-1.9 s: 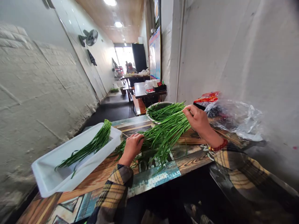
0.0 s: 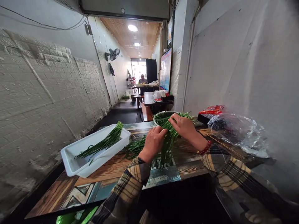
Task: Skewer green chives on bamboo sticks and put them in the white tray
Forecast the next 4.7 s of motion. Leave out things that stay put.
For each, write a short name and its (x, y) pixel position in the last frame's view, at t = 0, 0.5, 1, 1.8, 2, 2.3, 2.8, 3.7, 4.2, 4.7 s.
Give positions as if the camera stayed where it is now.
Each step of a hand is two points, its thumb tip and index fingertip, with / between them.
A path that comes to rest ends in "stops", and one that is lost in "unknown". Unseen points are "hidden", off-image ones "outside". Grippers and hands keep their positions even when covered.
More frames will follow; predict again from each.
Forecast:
skewered bunch of green chives: (168, 135) (169, 133) (161, 148) (171, 134) (172, 131) (173, 127) (163, 128) (99, 123) (114, 137) (115, 136)
left hand: (163, 134)/(166, 132) (154, 146)/(154, 149) (170, 139)/(171, 135) (176, 139)/(167, 118) (179, 141)/(165, 119) (171, 138)/(166, 124) (168, 137)/(158, 123) (97, 133)/(94, 120) (111, 141)/(111, 133) (117, 143)/(114, 137)
right hand: (169, 120)/(171, 120) (175, 116)/(176, 117) (159, 130)/(161, 130) (170, 118)/(171, 118) (172, 116)/(172, 117) (186, 110)/(180, 114) (187, 127)/(183, 127) (120, 128)/(118, 129) (128, 132)/(126, 134) (129, 131)/(127, 132)

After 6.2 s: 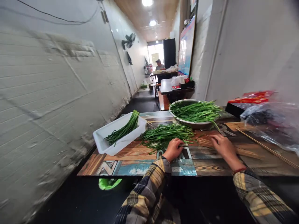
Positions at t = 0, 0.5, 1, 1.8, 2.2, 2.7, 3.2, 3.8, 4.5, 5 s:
thin bamboo skewer: hidden hidden hidden hidden (223, 134) (240, 141) (197, 165) (198, 176) (185, 150) (189, 152)
left hand: (183, 148)/(185, 145) (184, 152)/(186, 148) (182, 147)/(183, 144) (165, 142)/(165, 140) (180, 135)/(181, 134) (178, 134)/(181, 133) (177, 135)/(179, 131) (177, 135)/(177, 137) (177, 135)/(177, 136) (176, 132)/(178, 133)
right hand: (212, 139)/(210, 137) (215, 137)/(215, 140) (216, 136)/(219, 139) (224, 131)/(222, 131) (222, 133)/(223, 131) (234, 133)/(233, 134) (191, 145)/(190, 142) (187, 148)/(185, 146) (179, 131)/(176, 131) (181, 135)/(178, 135)

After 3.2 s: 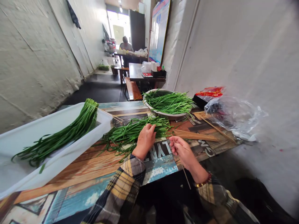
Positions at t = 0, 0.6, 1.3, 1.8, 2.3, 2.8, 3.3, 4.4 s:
thin bamboo skewer: (181, 165) (181, 176) (169, 153) (171, 151) (170, 150) (170, 149) (170, 150) (174, 152)
left hand: (154, 132)/(157, 127) (155, 132)/(155, 134) (155, 132)/(155, 134) (154, 129)/(156, 130) (155, 130)/(157, 131) (156, 130)/(158, 132) (155, 129)/(156, 131) (157, 136)/(154, 138)
right hand: (173, 143)/(171, 139) (168, 146)/(165, 144) (161, 129)/(157, 129) (160, 133)/(156, 132) (161, 132)/(157, 133) (161, 131)/(158, 133) (160, 132)/(157, 134) (164, 129)/(161, 130)

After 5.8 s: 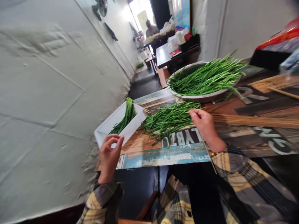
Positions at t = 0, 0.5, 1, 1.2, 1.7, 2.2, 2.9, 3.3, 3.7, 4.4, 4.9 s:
thin bamboo skewer: (205, 146) (206, 147) (205, 143) (203, 139) (201, 136) (201, 141) (199, 142) (200, 142) (201, 143) stops
left hand: (121, 138)/(121, 144) (79, 172)/(80, 170) (160, 122)/(162, 122) (180, 116)/(180, 115) (179, 117)/(180, 118) (178, 116)/(178, 120) (181, 118)/(184, 118) (182, 117)/(185, 118) stops
right hand: (190, 112)/(188, 113) (192, 112)/(190, 113) (193, 109)/(189, 110) (192, 109)/(186, 110) (190, 110)/(185, 110) (190, 115)/(186, 115) (187, 121)/(184, 119) (187, 121)/(185, 119) (187, 121)/(184, 119) (187, 121)/(185, 120) (187, 120)/(187, 116)

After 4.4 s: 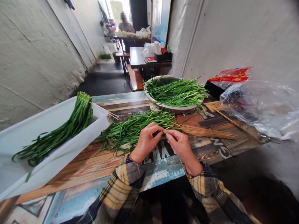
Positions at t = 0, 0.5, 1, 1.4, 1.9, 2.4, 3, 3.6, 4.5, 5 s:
thin bamboo skewer: (180, 160) (181, 162) (181, 165) (181, 169) (182, 166) (182, 167) (182, 165) (180, 163) (180, 160) (180, 160)
green chive stalk: (164, 129) (164, 130) (165, 130) (165, 132) (166, 137) (164, 138) (165, 136) (163, 138) hidden hidden

